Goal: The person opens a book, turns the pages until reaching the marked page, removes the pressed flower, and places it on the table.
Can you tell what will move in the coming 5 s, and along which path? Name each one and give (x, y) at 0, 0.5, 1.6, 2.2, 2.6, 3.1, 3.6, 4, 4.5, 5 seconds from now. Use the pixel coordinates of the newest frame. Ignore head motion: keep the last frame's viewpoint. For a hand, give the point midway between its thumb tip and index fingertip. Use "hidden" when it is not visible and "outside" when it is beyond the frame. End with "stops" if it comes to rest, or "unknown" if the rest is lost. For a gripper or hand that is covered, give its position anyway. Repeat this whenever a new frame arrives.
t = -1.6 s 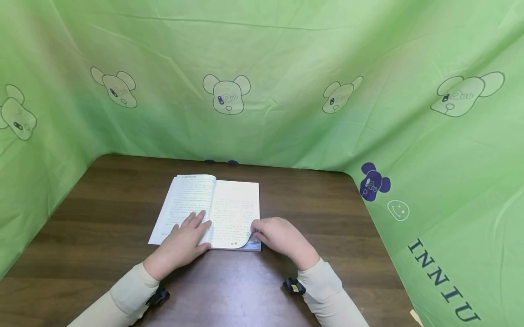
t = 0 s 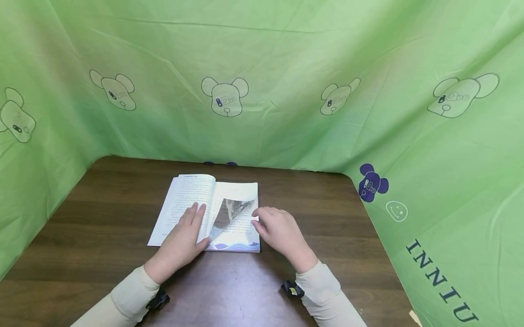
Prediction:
left hand: (220, 221) (214, 217) (217, 232) (218, 231) (224, 237) (221, 229) (213, 215) (216, 219) (217, 231) (220, 230)
right hand: (267, 219) (262, 241) (269, 240) (266, 231) (266, 226) (267, 218) (264, 242) (265, 246) (267, 244) (270, 242)

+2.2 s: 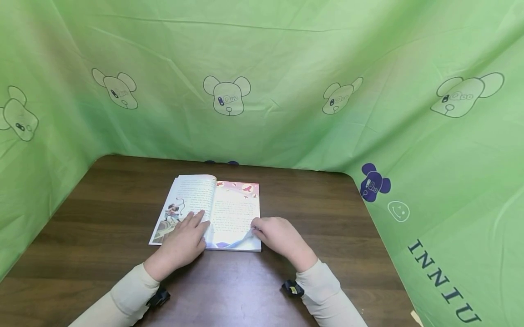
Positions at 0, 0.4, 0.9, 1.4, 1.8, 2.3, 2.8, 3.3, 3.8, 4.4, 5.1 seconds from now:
left hand: (220, 230) (226, 236) (223, 228) (214, 214) (217, 218) (218, 230) (221, 229) unknown
right hand: (268, 231) (267, 225) (268, 217) (265, 241) (266, 245) (269, 243) (271, 241) (268, 234) (268, 224) (266, 222) (265, 231)

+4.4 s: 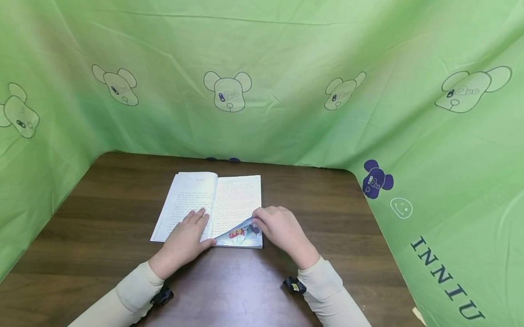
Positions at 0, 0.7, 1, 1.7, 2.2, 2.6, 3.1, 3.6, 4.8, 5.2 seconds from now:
left hand: (225, 227) (219, 217) (215, 211) (223, 218) (221, 223) (220, 225) (220, 225) (220, 224) (227, 230) (226, 226)
right hand: (267, 219) (266, 228) (266, 233) (266, 237) (267, 238) (268, 238) (271, 237) (271, 235) (268, 219) (266, 215)

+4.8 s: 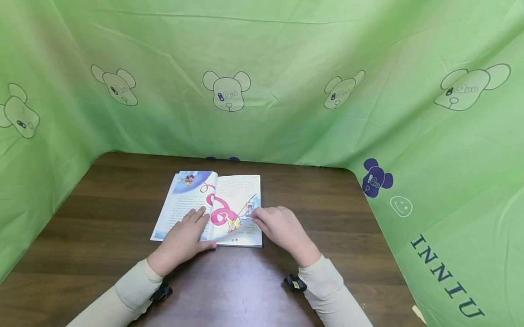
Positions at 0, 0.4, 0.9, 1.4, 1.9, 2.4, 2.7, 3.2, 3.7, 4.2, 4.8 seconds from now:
left hand: (227, 229) (226, 226) (216, 214) (218, 212) (222, 219) (223, 223) (221, 226) (221, 226) (220, 226) (226, 226) (226, 230)
right hand: (267, 219) (265, 214) (265, 228) (267, 239) unknown

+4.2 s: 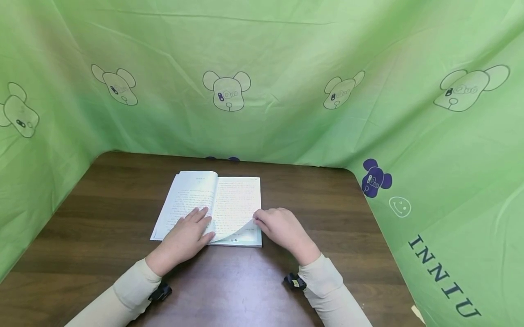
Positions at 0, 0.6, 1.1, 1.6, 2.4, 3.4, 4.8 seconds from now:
left hand: (225, 226) (226, 229) (225, 226) (218, 212) (221, 216) (220, 223) (225, 229)
right hand: (270, 221) (266, 219) (268, 211) (267, 220) (266, 235) (272, 236) (268, 220)

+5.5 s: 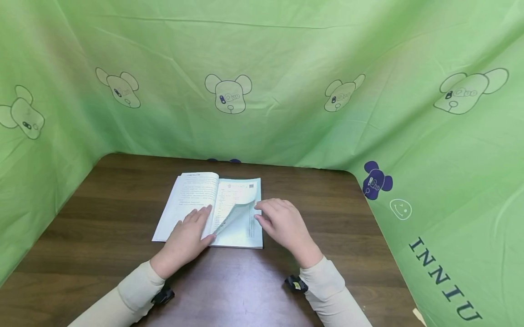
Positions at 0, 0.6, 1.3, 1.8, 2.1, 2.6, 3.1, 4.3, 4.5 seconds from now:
left hand: (226, 221) (217, 212) (224, 220) (222, 222) (221, 223) (219, 226) (223, 228) (225, 224) (221, 215)
right hand: (270, 212) (268, 235) (268, 238) (270, 238) (271, 234) (272, 237) (270, 226) (267, 214) (268, 215)

